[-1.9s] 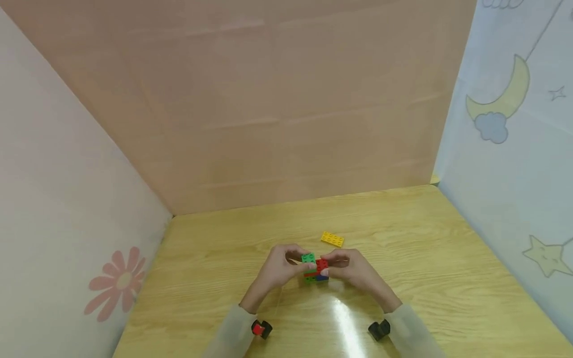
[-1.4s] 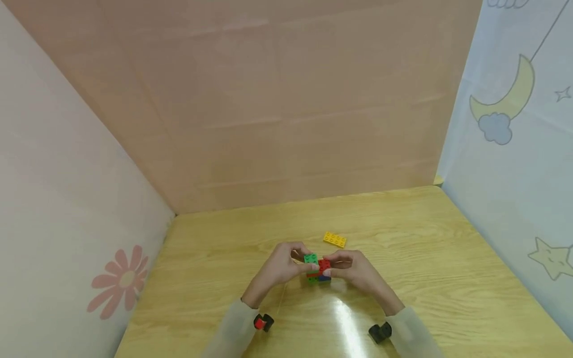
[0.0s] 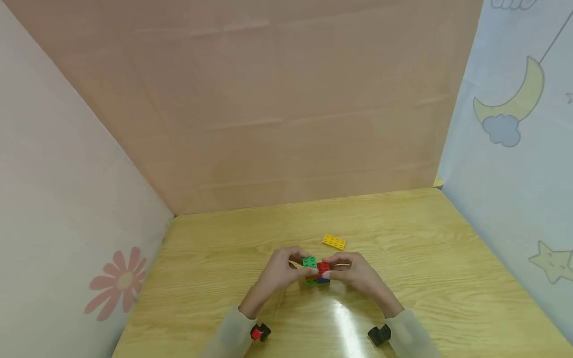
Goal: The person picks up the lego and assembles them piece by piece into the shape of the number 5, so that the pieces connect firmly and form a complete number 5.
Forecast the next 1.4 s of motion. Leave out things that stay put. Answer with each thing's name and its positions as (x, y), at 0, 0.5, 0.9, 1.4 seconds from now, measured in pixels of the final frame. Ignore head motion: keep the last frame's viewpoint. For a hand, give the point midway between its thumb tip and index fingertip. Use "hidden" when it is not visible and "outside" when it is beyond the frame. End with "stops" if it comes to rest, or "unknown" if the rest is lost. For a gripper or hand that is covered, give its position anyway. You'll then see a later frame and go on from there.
right hand: (328, 272) (329, 272) (327, 273) (334, 261)

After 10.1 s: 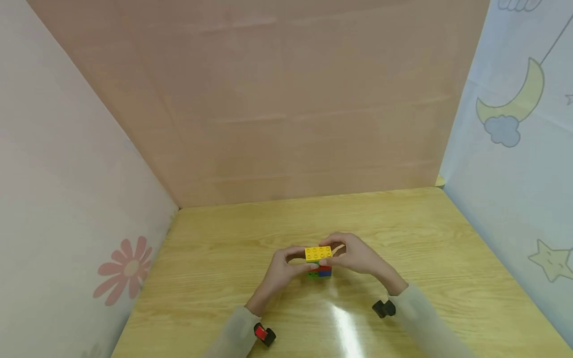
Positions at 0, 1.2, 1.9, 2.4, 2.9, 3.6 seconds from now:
green square lego brick: (312, 263) (313, 263) (315, 260) (314, 254) (315, 248) (313, 241)
yellow flat lego plate: (319, 254) (320, 254) (320, 251) (319, 243) (321, 237) (318, 230)
left hand: (320, 261) (321, 261) (321, 259) (317, 252) (318, 245) (315, 240)
right hand: (325, 258) (334, 268) (334, 266) (334, 262) (335, 257) (333, 254)

